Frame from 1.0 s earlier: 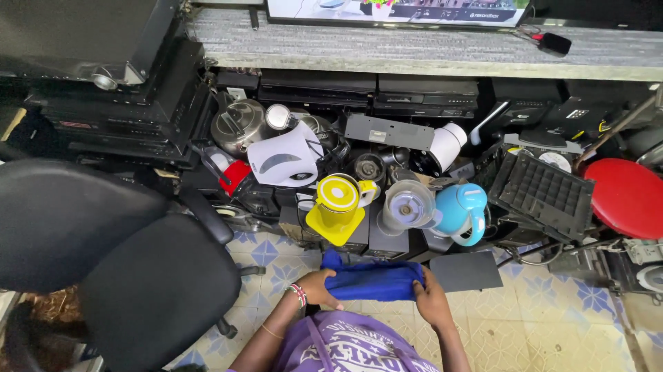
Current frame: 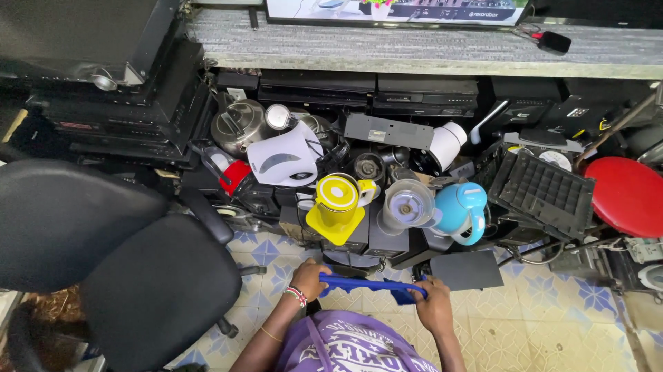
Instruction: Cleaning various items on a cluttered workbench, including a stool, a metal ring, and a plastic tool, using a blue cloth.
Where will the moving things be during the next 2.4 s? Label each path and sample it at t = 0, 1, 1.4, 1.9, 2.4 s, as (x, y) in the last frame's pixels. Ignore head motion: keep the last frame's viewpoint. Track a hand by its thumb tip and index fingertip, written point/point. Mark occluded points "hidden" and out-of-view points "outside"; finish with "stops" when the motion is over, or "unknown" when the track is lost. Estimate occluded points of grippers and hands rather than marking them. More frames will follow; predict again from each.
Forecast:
blue cloth: (371, 285) (378, 278) (377, 268) (376, 286) (373, 275)
left hand: (328, 283)/(330, 275) (384, 261)/(388, 259) (363, 273)/(379, 267) (363, 271)/(376, 271) (355, 271)/(361, 255)
right hand: (413, 289)/(411, 287) (385, 271)/(383, 256) (390, 283)/(379, 266) (392, 287)/(391, 284) (402, 288)/(402, 282)

